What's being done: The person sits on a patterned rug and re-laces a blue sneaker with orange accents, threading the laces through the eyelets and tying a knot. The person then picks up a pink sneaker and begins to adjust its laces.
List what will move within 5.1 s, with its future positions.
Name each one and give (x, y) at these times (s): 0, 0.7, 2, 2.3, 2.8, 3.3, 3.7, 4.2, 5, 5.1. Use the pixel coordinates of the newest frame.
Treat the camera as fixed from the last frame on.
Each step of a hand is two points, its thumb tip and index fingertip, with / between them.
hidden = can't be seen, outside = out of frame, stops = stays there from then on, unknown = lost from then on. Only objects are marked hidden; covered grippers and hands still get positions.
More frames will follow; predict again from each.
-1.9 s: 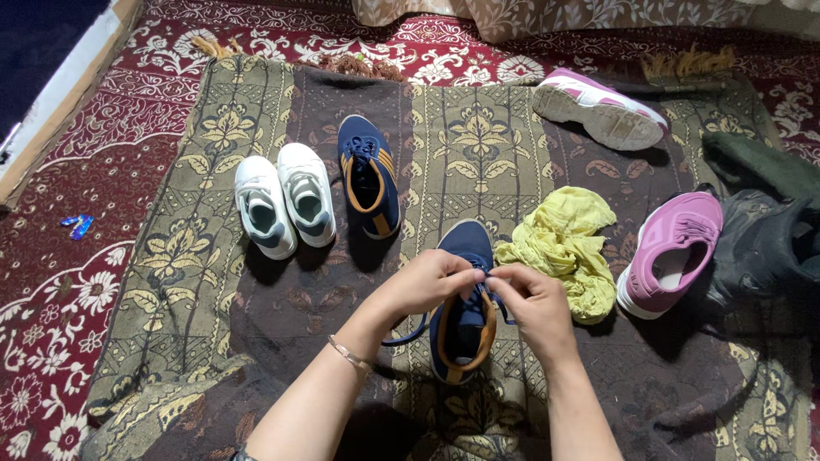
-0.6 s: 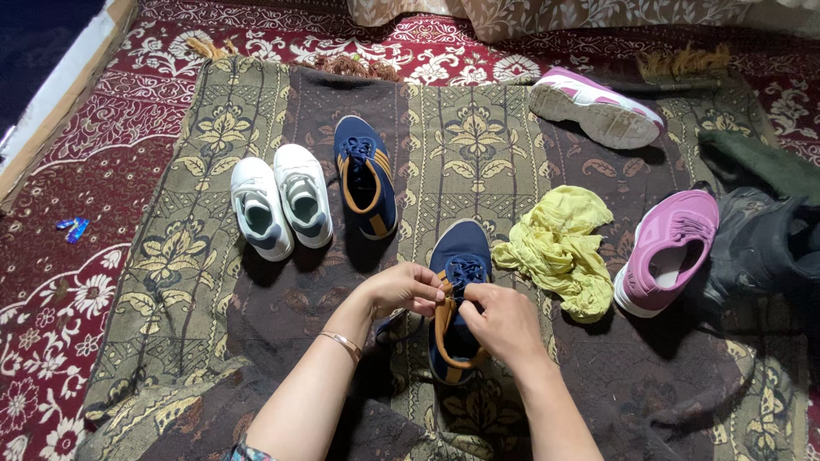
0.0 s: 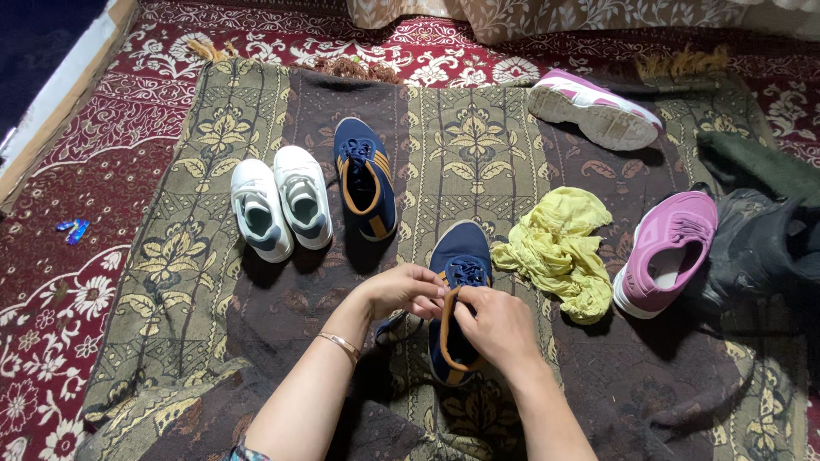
left hand: (440, 292)/(444, 297) (468, 245)/(472, 248) (417, 309)/(413, 297) (421, 285)/(420, 275) (445, 253)/(449, 257) (451, 264)/(452, 255) (445, 265)/(442, 262) (433, 256)/(404, 261) (452, 247)/(437, 229) (476, 263)/(476, 263)
right hand: (456, 302)/(454, 299) (458, 294)/(456, 294) (469, 305)/(474, 280) (468, 305)/(473, 280) (472, 285)/(462, 270) (461, 284)/(460, 287) (502, 264)/(499, 274) (616, 253)/(593, 252) (546, 256)/(530, 272) (494, 278)/(488, 295)

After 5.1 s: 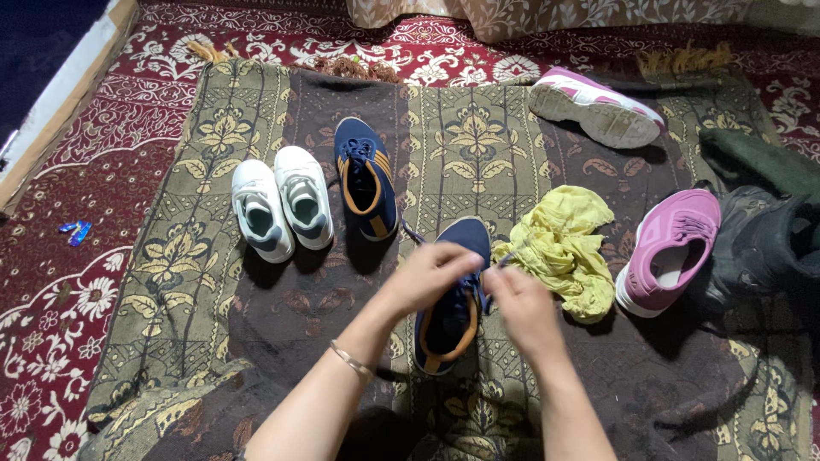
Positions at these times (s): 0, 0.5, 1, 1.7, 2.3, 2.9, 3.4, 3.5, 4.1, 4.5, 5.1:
blue sneaker with orange stripes: (452, 297) (453, 294) (452, 297) (453, 297) (452, 297) (483, 278) (456, 315) stops
left hand: (477, 262)/(477, 263) (426, 217)/(424, 248) (459, 299)/(455, 301) (465, 302)/(461, 302) (469, 299)/(462, 294) (487, 283)/(495, 259) (492, 282)/(495, 275) (485, 278)/(484, 281) (474, 244)/(488, 243) (464, 282)/(471, 248) (442, 319)/(441, 313)
right hand: (495, 277)/(489, 294) (466, 319)/(487, 304) (479, 302)/(473, 305) (479, 303)/(478, 307) (484, 296)/(481, 302) (540, 269)/(541, 267) (498, 291)/(500, 278) (485, 318)/(489, 284) (476, 330)/(484, 309) (506, 277)/(495, 284) (497, 297)/(489, 297)

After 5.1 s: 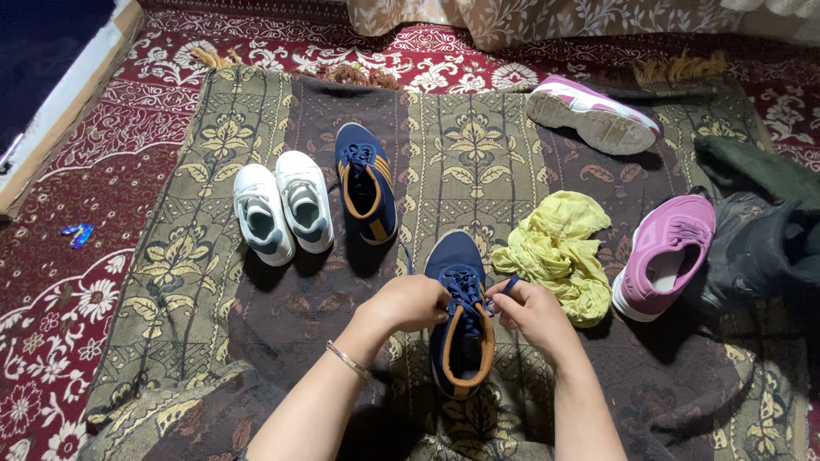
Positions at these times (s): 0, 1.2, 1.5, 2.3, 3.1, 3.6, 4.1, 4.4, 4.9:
blue sneaker with orange stripes: (460, 312) (457, 314) (456, 310) (477, 240) (471, 257) (470, 258) (455, 273) (452, 271) (461, 273)
left hand: (442, 318)/(441, 313) (450, 328)/(429, 325) (453, 305)/(434, 310) (478, 290)/(467, 289) (478, 302)/(467, 305) (483, 316)/(460, 323) (403, 221)/(411, 226) (395, 220)/(407, 225) (406, 221)/(417, 226)
right hand: (497, 297)/(488, 297) (472, 344)/(481, 295) (486, 298)/(484, 290) (508, 280)/(507, 272) (516, 272)/(505, 264) (497, 274)/(482, 271) (505, 273)/(479, 273) (508, 274)/(487, 270) (504, 282)/(490, 271)

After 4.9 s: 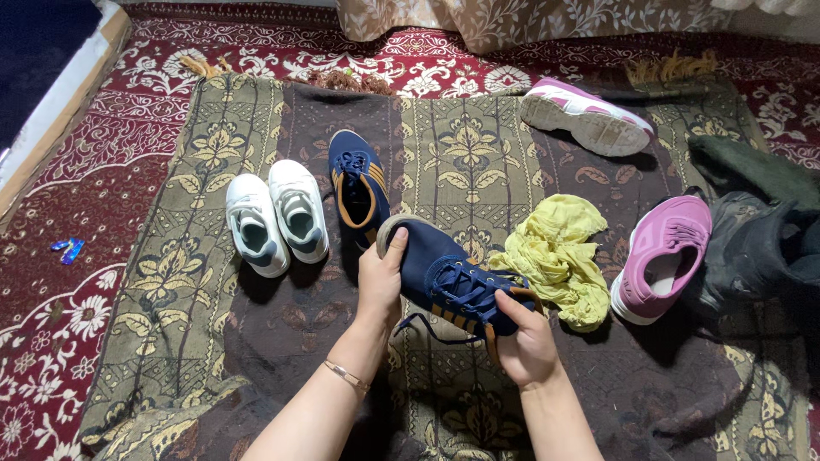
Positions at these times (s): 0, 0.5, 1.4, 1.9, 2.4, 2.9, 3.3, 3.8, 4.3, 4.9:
blue sneaker with orange stripes: (457, 283) (474, 272) (474, 259) (500, 249) (505, 249) (433, 288) (420, 312) (445, 289) (462, 283) (465, 282)
left hand: (401, 231)/(412, 236) (463, 272)/(461, 237) (483, 300)/(483, 293) (486, 300)/(473, 292) (473, 285)/(469, 293) (495, 291)/(478, 277) (477, 295)/(471, 295) (458, 271)/(459, 281) (456, 280)/(453, 280) (456, 285)/(447, 287)
right hand: (501, 292)/(487, 280) (528, 268)/(482, 262) (550, 275)/(486, 261) (564, 268)/(512, 247) (573, 267)/(523, 244) (503, 301)/(460, 290) (440, 347)/(437, 307) (462, 309)/(453, 309) (486, 309)/(496, 318) (490, 299)/(478, 287)

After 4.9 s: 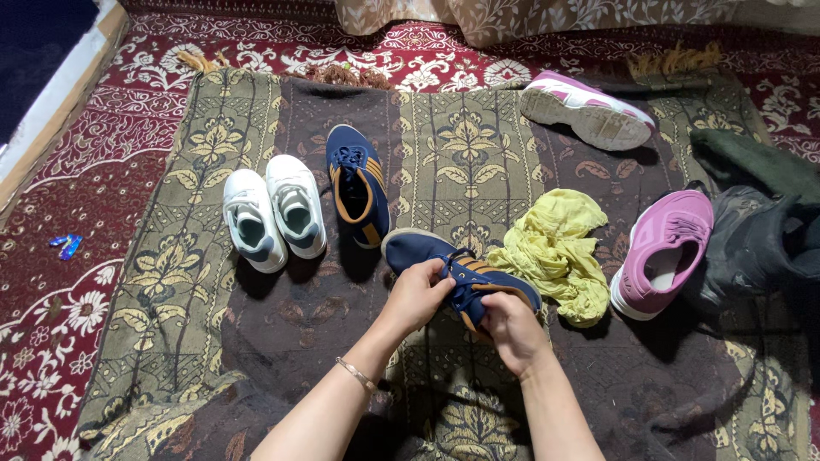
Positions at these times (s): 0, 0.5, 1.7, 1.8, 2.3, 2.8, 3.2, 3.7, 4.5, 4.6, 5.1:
blue sneaker with orange stripes: (460, 278) (459, 274) (456, 282) (456, 280) (457, 285) (426, 304) (426, 303) (429, 308) stops
left hand: (451, 281)/(442, 284) (450, 257)/(445, 268) (443, 252)/(443, 245) (440, 250)/(439, 244) (443, 252)/(444, 248) (444, 251)/(449, 245) (449, 258)/(453, 227) (456, 306)/(447, 304) (456, 276)/(455, 289) (449, 278)/(454, 282) (451, 286)/(464, 275)
right hand: (485, 295)/(473, 283) (478, 284)/(470, 284) (484, 290)/(468, 276) (485, 292)/(471, 282) (492, 289)/(501, 272) (444, 311)/(450, 288) (454, 291)/(447, 284) (508, 269)/(494, 273) (457, 299)/(460, 270) (466, 295)/(461, 295) (464, 292)/(451, 282)

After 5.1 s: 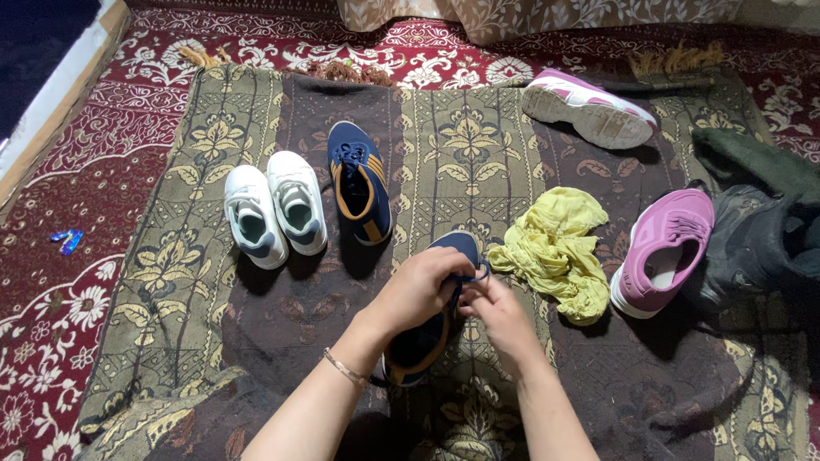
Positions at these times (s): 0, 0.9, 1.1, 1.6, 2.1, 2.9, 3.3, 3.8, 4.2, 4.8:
left hand: (455, 284)/(469, 273) (458, 279)/(457, 269) (461, 287)/(471, 271) (412, 218)/(424, 234) (445, 270)/(442, 258) (463, 287)/(459, 296) (447, 287)/(451, 283) (456, 289)/(456, 277) (448, 291)/(445, 277) (436, 278)/(424, 281)
right hand: (468, 290)/(455, 280) (474, 284)/(460, 285) (482, 285)/(472, 273) (491, 274)/(490, 295) (473, 278)/(465, 280) (473, 280)/(465, 266) (456, 302)/(454, 302) (462, 287)/(452, 279) (471, 286)/(472, 283) (485, 297)/(484, 292)

